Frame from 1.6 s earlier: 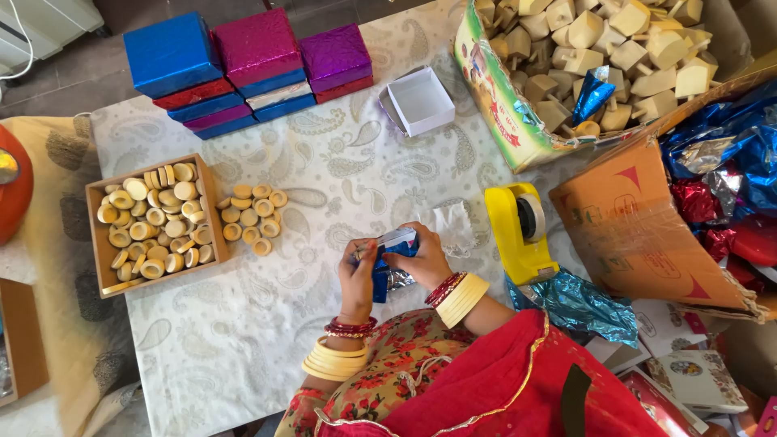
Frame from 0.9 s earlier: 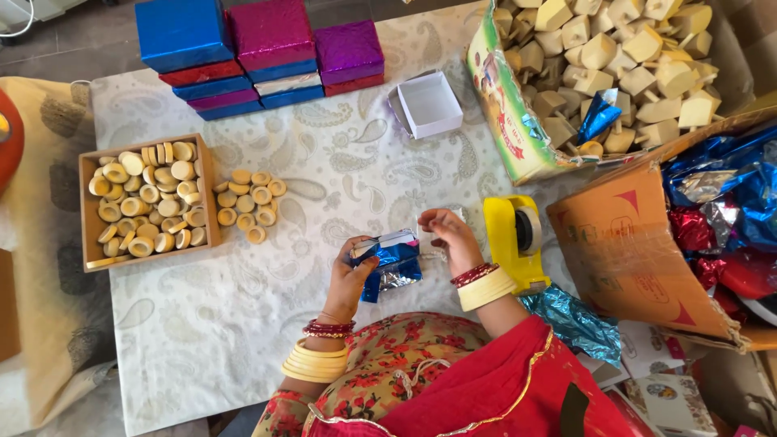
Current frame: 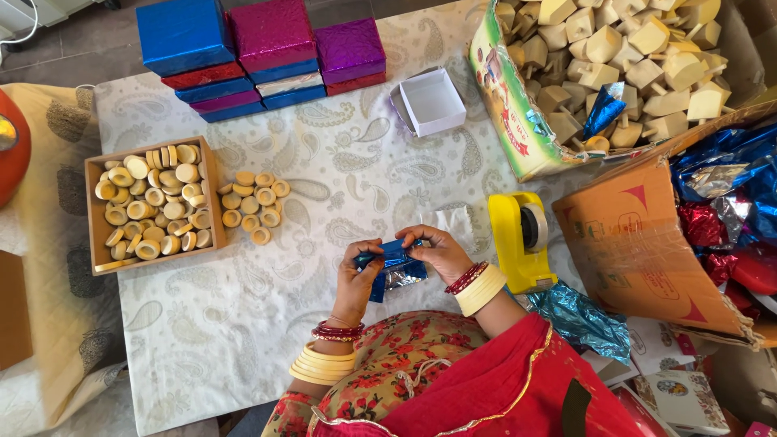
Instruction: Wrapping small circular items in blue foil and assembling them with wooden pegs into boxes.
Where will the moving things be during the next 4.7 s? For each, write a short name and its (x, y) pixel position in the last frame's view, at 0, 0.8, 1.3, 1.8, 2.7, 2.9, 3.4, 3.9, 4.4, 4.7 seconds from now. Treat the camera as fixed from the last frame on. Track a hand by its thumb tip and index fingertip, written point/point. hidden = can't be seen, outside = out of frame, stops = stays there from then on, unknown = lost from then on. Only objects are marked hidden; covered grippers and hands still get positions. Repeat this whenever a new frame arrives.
small box in loose blue foil wrapping: (392, 265) (389, 259) (393, 260) (390, 259) (394, 261) (395, 264) (395, 265) (394, 264) (399, 264) (410, 264)
left hand: (380, 260)/(379, 251) (383, 258)/(367, 231) (351, 266)/(362, 233) (374, 258)/(374, 239) (379, 263)/(372, 245) (380, 266)/(373, 252) (380, 270)/(374, 259) (383, 276)/(375, 263) (385, 277)/(378, 266) (398, 276)/(388, 276)
right hand: (411, 255)/(409, 247) (390, 256)/(402, 221) (392, 254)/(401, 220) (392, 255)/(398, 221) (424, 245)/(414, 225) (416, 253)/(407, 226) (421, 255)/(416, 245) (417, 259)/(416, 252) (422, 267)/(419, 257) (424, 261)/(422, 253)

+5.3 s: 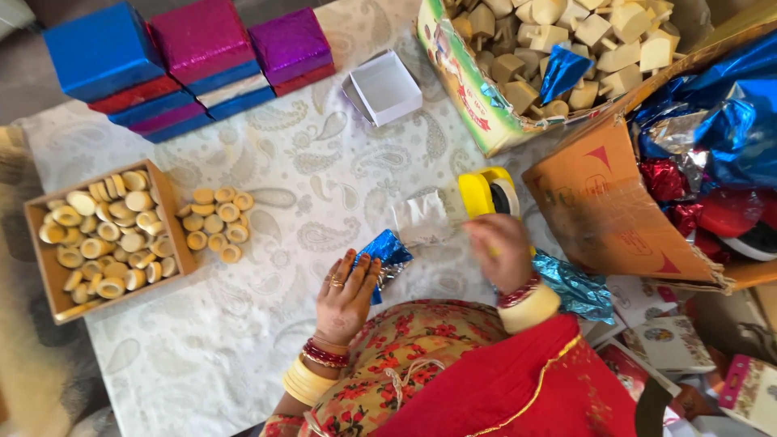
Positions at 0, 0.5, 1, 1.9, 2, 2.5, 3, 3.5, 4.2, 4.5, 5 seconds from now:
small box in loose blue foil wrapping: (382, 259) (381, 253) (375, 255) (379, 255) (377, 255) (375, 254) (374, 253) (374, 253) (367, 257) (364, 259) (367, 264)
left hand: (368, 275)/(376, 260) (363, 269)/(374, 252) (362, 270)/(374, 256) (364, 269)/(373, 255) (363, 268)/(373, 254) (368, 275)/(376, 258) (367, 274)/(375, 255) (370, 270)/(369, 254) (351, 276)/(342, 258) (352, 272)/(345, 257) (359, 287)/(350, 276)
right hand: (472, 234)/(468, 225) (530, 246)/(527, 241) (525, 243)/(529, 241) (520, 276)/(535, 267) (508, 284)/(522, 276) (397, 244)/(403, 216) (396, 245)/(399, 216) (404, 245)/(380, 240) (383, 278)/(363, 280) (382, 276)/(362, 271) (385, 273)/(364, 273)

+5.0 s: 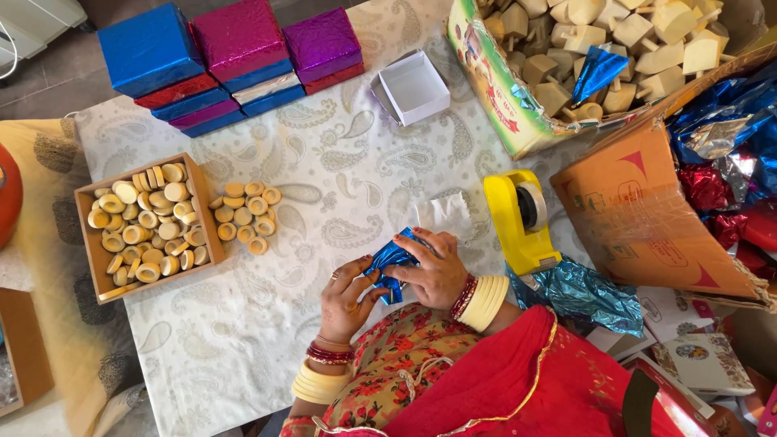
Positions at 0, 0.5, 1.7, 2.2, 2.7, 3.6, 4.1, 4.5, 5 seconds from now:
small box in loose blue foil wrapping: (391, 261) (396, 260) (373, 239) (371, 240) (380, 235) (374, 239) (373, 241) (369, 239) (361, 222)
left hand: (381, 283)/(373, 271) (385, 283)/(379, 276) (356, 264)/(355, 261) (355, 266)/(354, 264) (359, 258)/(359, 258) (370, 281)/(379, 267) (376, 288)/(384, 269) (373, 268)/(357, 263) (316, 250)/(305, 249)
right hand: (408, 271)/(387, 270) (419, 263)/(406, 256) (549, 249)/(553, 245) (558, 267)/(574, 254) (553, 273)/(571, 262) (396, 254)/(399, 212) (392, 262)/(406, 197) (383, 250)/(404, 192) (413, 231)/(422, 205)

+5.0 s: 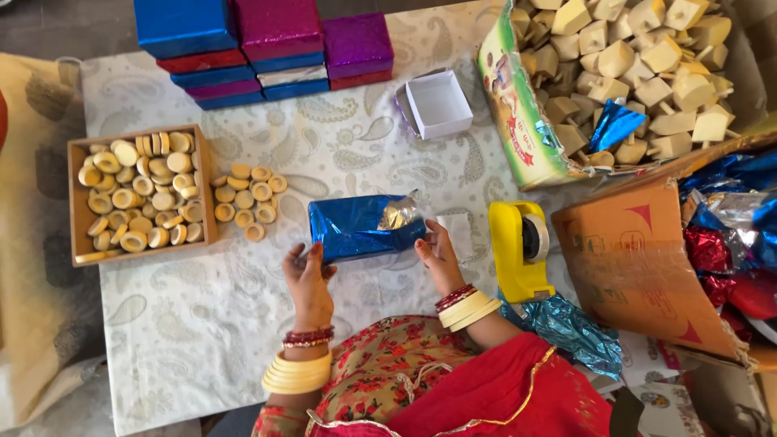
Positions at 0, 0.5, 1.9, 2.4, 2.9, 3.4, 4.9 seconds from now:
small box in loose blue foil wrapping: (365, 227) (400, 235) (390, 250) (395, 246) (397, 244) (402, 247) (393, 238)
left hand: (316, 247)/(304, 245) (380, 293)/(361, 260) (385, 254)/(382, 239) (402, 256)/(387, 239) (398, 247)/(378, 228) (396, 237)/(390, 230) (374, 235)/(375, 225)
right hand: (416, 244)/(427, 221) (422, 239)/(416, 224) (402, 243)/(399, 233) (400, 246)/(403, 225) (419, 242)/(421, 237) (417, 244)/(418, 236) (410, 222)/(406, 213)

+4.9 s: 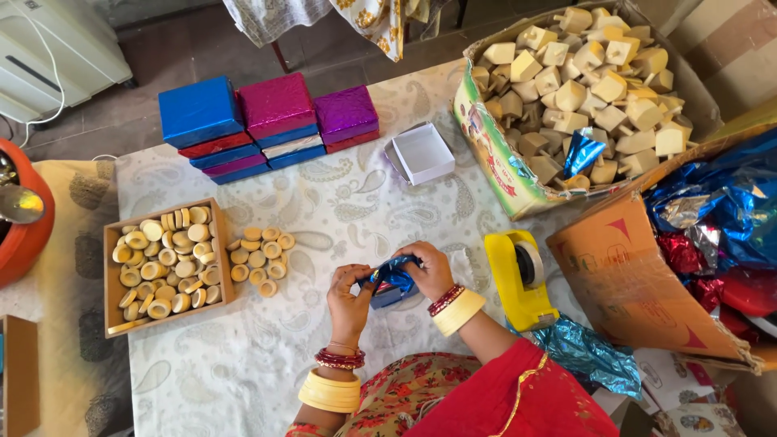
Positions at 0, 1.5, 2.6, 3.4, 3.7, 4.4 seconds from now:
left hand: (371, 280)/(371, 270) (380, 276)/(374, 272) (385, 279)/(376, 273) (374, 295)/(367, 280) (367, 306)/(375, 295) (369, 306)/(371, 293)
right hand: (404, 264)/(399, 256) (396, 305)/(394, 273) (404, 285)/(399, 260) (407, 279)/(399, 259) (414, 281)/(408, 269) (409, 280)/(406, 277)

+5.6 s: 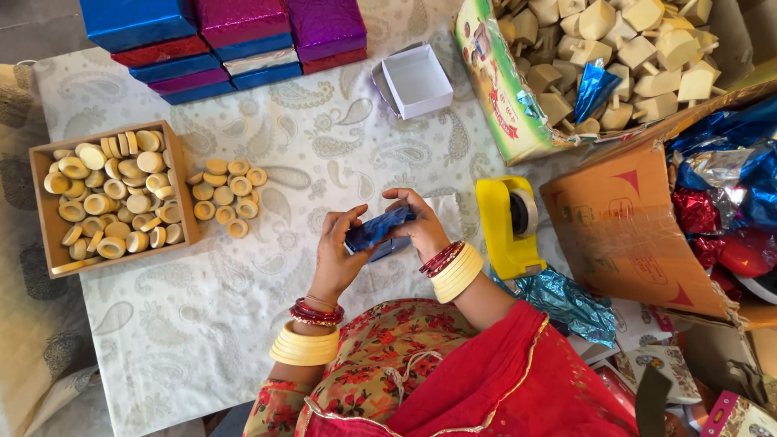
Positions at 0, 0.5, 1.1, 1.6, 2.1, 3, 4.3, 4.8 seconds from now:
left hand: (372, 246)/(367, 207) (389, 218)/(375, 202) (397, 220)/(381, 188) (384, 204)/(390, 178) (379, 200)/(378, 176) (355, 231)/(355, 222) (392, 236)/(370, 221) (393, 234)/(368, 218)
right hand: (394, 236)/(386, 198) (391, 232)/(387, 196) (389, 235)/(388, 196) (393, 235)/(392, 191) (396, 224)/(394, 210) (398, 225)/(392, 208) (396, 223)/(393, 206) (410, 214)/(410, 205)

